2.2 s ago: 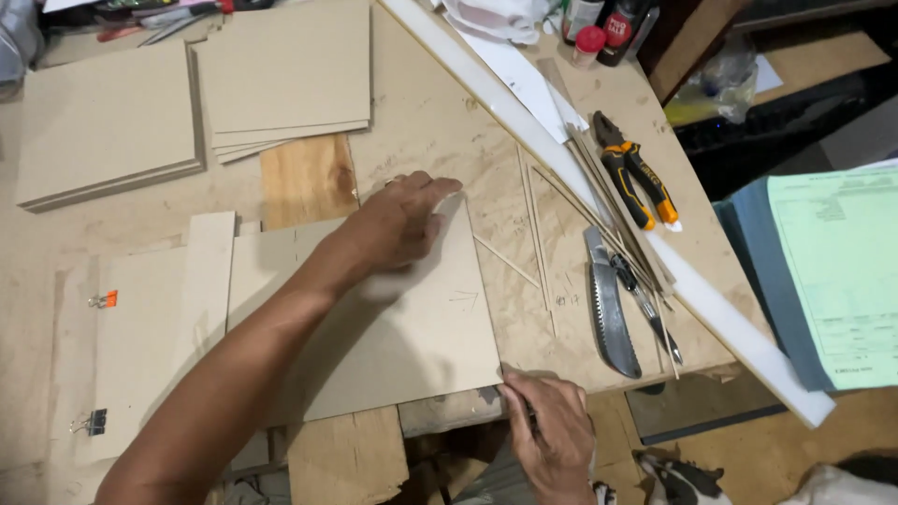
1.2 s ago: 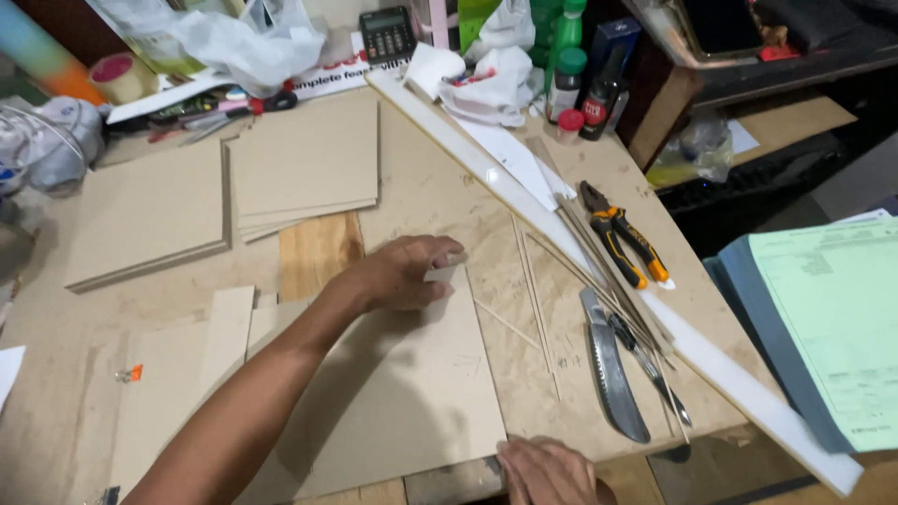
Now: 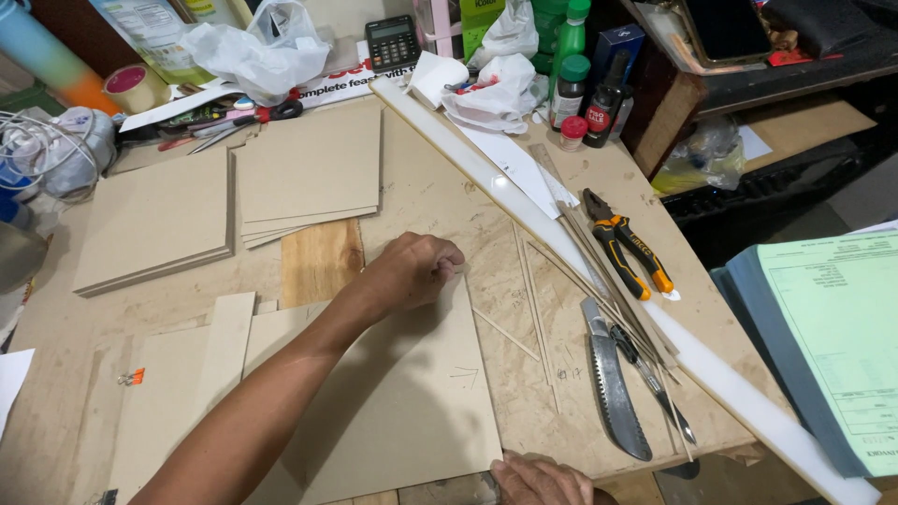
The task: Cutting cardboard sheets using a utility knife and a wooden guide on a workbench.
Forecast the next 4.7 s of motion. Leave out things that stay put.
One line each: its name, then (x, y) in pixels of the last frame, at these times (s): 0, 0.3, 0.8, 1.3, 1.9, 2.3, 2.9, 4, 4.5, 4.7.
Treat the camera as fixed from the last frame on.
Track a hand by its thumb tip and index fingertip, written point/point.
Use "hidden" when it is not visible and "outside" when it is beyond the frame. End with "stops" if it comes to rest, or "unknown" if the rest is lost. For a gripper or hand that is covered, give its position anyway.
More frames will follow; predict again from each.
long plain cardboard sheet: (269, 339) (270, 342) (259, 447) (257, 452) (257, 443) (263, 435) (263, 455) (295, 469) (276, 356) (277, 344)
left hand: (432, 264)/(438, 274) (437, 267)/(456, 275) (434, 340)/(469, 300) (428, 351)/(469, 299) (429, 347)/(465, 295) (431, 348)/(473, 262) (429, 349)/(467, 292) (436, 352)/(472, 289) (435, 353)/(469, 293) (437, 353)/(471, 280)
right hand: (504, 477)/(497, 462) (506, 480)/(495, 464) (493, 473)/(489, 462) (489, 478)/(489, 460) (497, 471)/(484, 460) (503, 474)/(481, 458) (554, 487)/(558, 455) outside/(318, 489) outside/(310, 485) outside/(321, 486)

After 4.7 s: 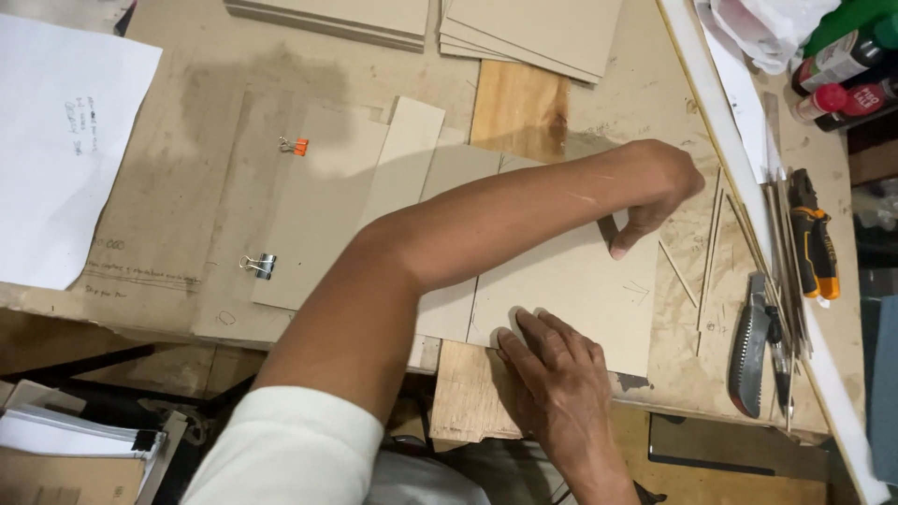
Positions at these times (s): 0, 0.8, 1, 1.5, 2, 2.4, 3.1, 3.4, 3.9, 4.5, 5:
cardboard sheet with arrow mark: (568, 267) (576, 262) (577, 265) (575, 278) (572, 273) (581, 278) (579, 272) (585, 275) (583, 285) (532, 274) (518, 275)
long plain cardboard sheet: (457, 175) (447, 295) (446, 296) (449, 278) (456, 266) (483, 272) (497, 231) (498, 231) (498, 232) (450, 202) (432, 202)
left hand: (614, 258)/(663, 202) (588, 260)/(593, 193) (585, 258)/(585, 195) (590, 269)/(597, 192) (600, 261)/(628, 193) (590, 265)/(613, 214) (508, 362)/(513, 317) (506, 359)/(514, 335) (501, 356)/(505, 338) (695, 270)/(675, 208) (666, 240)/(661, 207)
right hand: (494, 350)/(499, 333) (520, 359)/(506, 325) (520, 367)/(505, 324) (500, 366)/(496, 325) (626, 409)/(653, 395) (624, 399)/(620, 380) (627, 401)/(627, 381) (627, 404)/(632, 384) (635, 399)/(636, 388) (536, 379)/(544, 368) (518, 381)/(546, 373)

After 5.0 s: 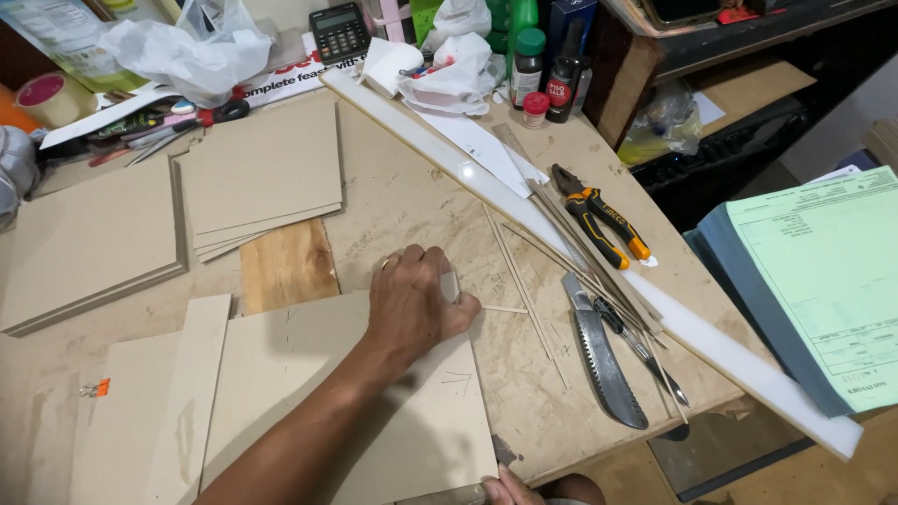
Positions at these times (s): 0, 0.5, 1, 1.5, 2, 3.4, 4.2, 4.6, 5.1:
cardboard sheet with arrow mark: (386, 396) (386, 389) (377, 389) (386, 390) (392, 384) (360, 384) (363, 391) (372, 387) (376, 390)
long plain cardboard sheet: (250, 386) (250, 383) (248, 393) (243, 378) (256, 361) (244, 397) (230, 399) (236, 398) (243, 397)
left hand: (460, 298)/(438, 273) (463, 281)/(444, 269) (457, 283)/(441, 271) (464, 283)/(437, 287) (440, 294)/(428, 277) outside outside/(283, 504) outside/(297, 500) outside/(293, 502)
right hand: (484, 491)/(504, 466) (498, 482)/(505, 462) (494, 488)/(501, 468) (489, 496)/(499, 477) (477, 496)/(454, 467) (471, 480)/(462, 471) (486, 488)/(477, 476) (489, 492)/(486, 472) (502, 498)/(526, 465)

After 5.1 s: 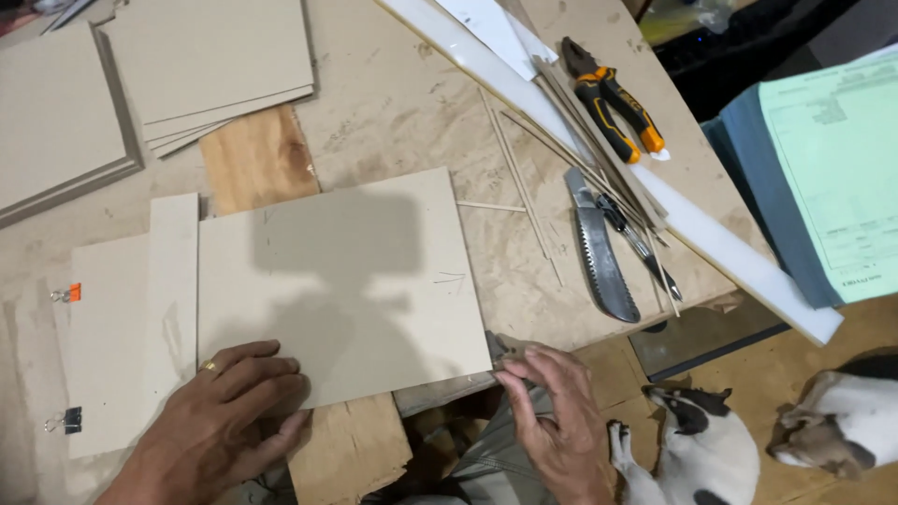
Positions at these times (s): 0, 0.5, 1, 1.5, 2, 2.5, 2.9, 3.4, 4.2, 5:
left hand: (307, 413)/(298, 392) (308, 422)/(302, 395) (311, 413)/(303, 396) (302, 394)/(309, 388) (296, 397)/(311, 388) (285, 389)/(308, 380) (317, 405)/(296, 395) (318, 407)/(307, 398) (316, 411)/(303, 397) (309, 416)/(312, 398)
right hand: (500, 383)/(525, 354) (487, 380)/(510, 359) (492, 374)/(501, 354) (496, 375)/(499, 338) (454, 246)/(465, 217) (459, 252)/(463, 218) (455, 236)/(456, 232) (452, 235)/(455, 231) (452, 253)/(456, 247) (485, 378)/(470, 342)

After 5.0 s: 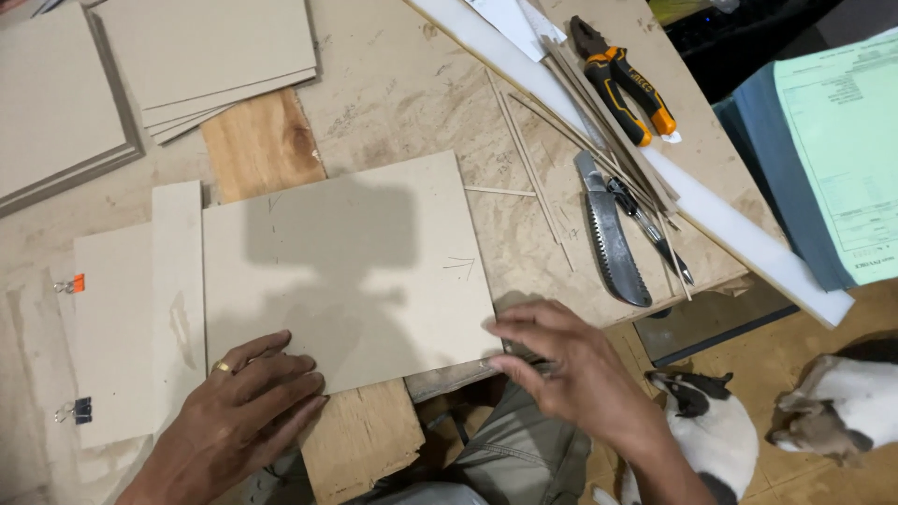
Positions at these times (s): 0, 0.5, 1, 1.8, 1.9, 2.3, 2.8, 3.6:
left hand: (319, 402)/(323, 383) (317, 406)/(319, 390) (309, 401)/(310, 389) (279, 403)/(289, 392) (288, 400)/(286, 396) (295, 398)/(298, 389) (310, 400)/(311, 380) (310, 396)/(304, 383)
right hand: (495, 363)/(480, 326) (501, 371)/(482, 332) (494, 359)/(485, 341) (497, 356)/(489, 339) (498, 355)/(490, 338) (496, 357)/(492, 347) (506, 363)/(496, 346) (494, 353)/(515, 334)

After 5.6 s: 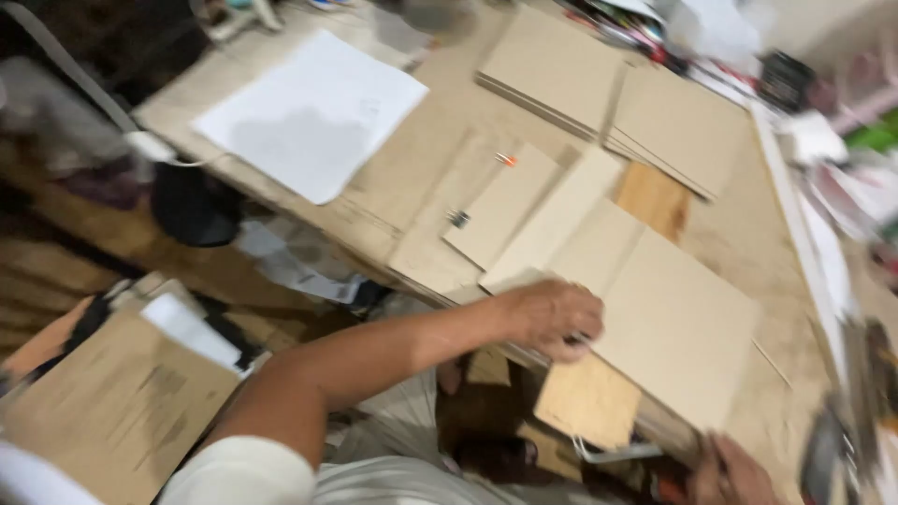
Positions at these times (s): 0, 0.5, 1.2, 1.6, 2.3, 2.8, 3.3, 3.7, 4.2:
cardboard sheet with arrow mark: (671, 323) (685, 324) (704, 334) (706, 333) (703, 338) (644, 334) (650, 338) (649, 337) (693, 335)
long plain cardboard sheet: (592, 250) (602, 252) (642, 259) (668, 265) (662, 265) (599, 252) (606, 250) (601, 254) (649, 262)
left hand: (589, 357)/(588, 340) (594, 354)/(592, 338) (654, 360)/(626, 354) (646, 358)/(659, 353) (669, 376)/(657, 353) (646, 367)/(650, 343) (779, 334)/(756, 314) (752, 322)/(742, 316) (750, 323)/(757, 310)
right hand: (683, 485)/(709, 449) (713, 438)/(721, 434) (703, 453)/(722, 438) (731, 468)/(748, 462) unknown

